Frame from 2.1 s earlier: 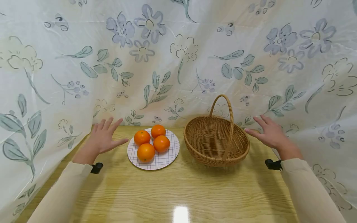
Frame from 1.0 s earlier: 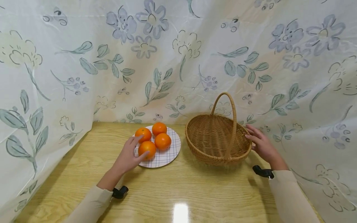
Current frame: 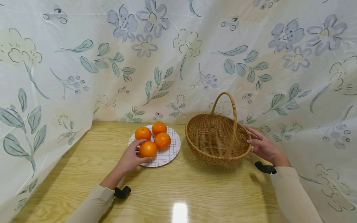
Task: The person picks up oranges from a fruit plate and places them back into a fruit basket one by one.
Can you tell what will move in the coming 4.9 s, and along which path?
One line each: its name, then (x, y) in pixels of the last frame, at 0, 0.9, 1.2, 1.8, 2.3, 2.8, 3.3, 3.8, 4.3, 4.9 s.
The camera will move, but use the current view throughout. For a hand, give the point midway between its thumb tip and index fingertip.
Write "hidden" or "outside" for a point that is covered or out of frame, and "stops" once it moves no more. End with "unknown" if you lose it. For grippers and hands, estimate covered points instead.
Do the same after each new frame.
orange: (148, 150) (150, 148) (152, 144) (168, 133) (182, 128) (192, 126) (204, 123) (214, 120) (218, 122) (220, 125)
left hand: (150, 149) (151, 147) (154, 142) (169, 131) (183, 125) (195, 122) (206, 120) (216, 118) (221, 120) (222, 125)

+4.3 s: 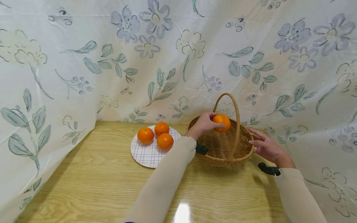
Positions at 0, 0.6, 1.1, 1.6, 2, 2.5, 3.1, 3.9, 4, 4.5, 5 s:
orange: (221, 123) (224, 126) (223, 131) (213, 146) stops
left hand: (224, 121) (224, 126) (224, 129) (223, 130) (224, 126) (208, 125) (183, 129) (152, 128) (149, 128) (145, 130) (148, 133)

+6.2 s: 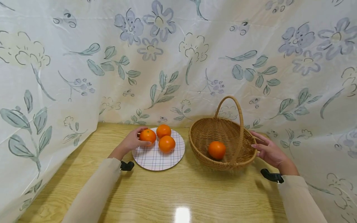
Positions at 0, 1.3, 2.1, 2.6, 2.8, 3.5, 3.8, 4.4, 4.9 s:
orange: (148, 138) (162, 129) (182, 123) (199, 123) (206, 124) (218, 124) (223, 124) (221, 131) (220, 134)
left hand: (150, 135) (165, 127) (186, 122) (202, 122) (209, 122) (222, 123) (226, 123) (224, 129) (223, 133)

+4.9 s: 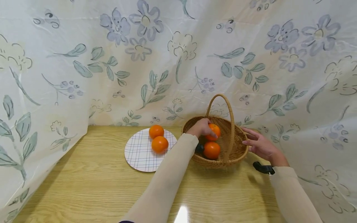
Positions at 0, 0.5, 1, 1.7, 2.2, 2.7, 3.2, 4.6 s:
orange: (212, 132) (210, 135) (215, 145) stops
left hand: (216, 131) (212, 135) (211, 130) (201, 122) (176, 128) (163, 134) (160, 144) (160, 147)
right hand: (244, 135) (243, 135) (243, 135) (245, 143) (246, 145) (244, 138) (244, 138) (245, 142)

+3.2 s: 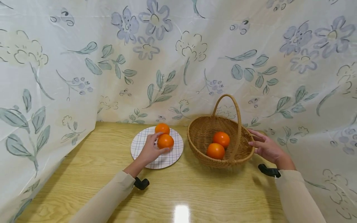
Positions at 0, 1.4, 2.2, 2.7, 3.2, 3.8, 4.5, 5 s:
orange: (166, 142) (164, 145) (170, 139) (178, 132) (191, 130) (207, 128) (215, 129) (210, 136)
left hand: (167, 141) (168, 143) (173, 139) (183, 132) (195, 128) (211, 126) (218, 126) (213, 133)

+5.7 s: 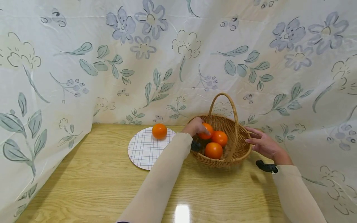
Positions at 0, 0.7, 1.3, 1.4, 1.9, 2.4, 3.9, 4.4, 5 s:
orange: (160, 131) (160, 131) (160, 131) (160, 131) (160, 131) (160, 131) (159, 131) (162, 129) (169, 123)
left hand: (207, 129) (210, 122) (197, 117) (193, 117) (171, 121) (159, 124) (161, 129) (164, 128) (172, 121)

